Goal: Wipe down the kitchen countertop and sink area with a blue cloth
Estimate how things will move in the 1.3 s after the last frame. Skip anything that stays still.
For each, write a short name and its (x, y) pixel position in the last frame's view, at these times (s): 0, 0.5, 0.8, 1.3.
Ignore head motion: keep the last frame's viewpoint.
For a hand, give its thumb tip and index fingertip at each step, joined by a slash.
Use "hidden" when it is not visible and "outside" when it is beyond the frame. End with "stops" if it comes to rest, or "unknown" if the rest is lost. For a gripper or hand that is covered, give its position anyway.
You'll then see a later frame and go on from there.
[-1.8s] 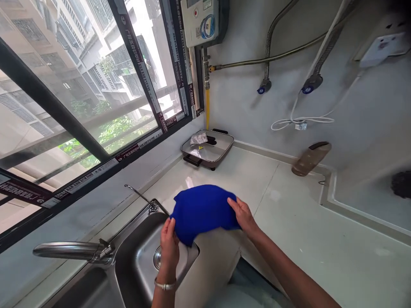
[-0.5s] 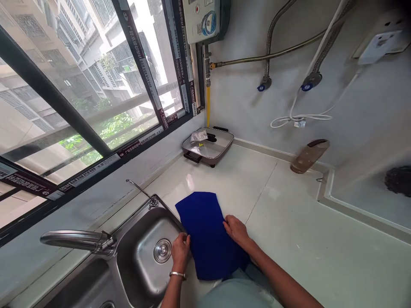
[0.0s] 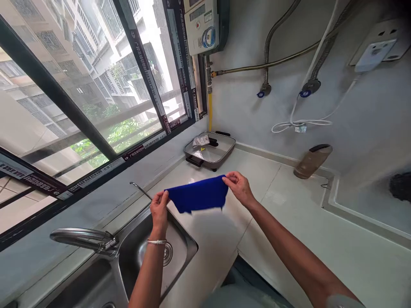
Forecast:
blue cloth: (198, 195) (207, 217) stops
left hand: (167, 192)/(166, 193) (190, 243)/(188, 251) (181, 250)/(178, 252) (178, 262)/(176, 261)
right hand: (222, 178)/(225, 179) (236, 232)/(238, 234) (229, 220)/(225, 212) (211, 224)/(204, 214)

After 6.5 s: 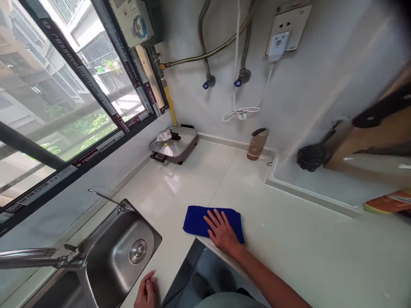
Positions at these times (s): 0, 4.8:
blue cloth: (213, 223) outside
right hand: (210, 231)/(204, 217) (391, 300)/(398, 276)

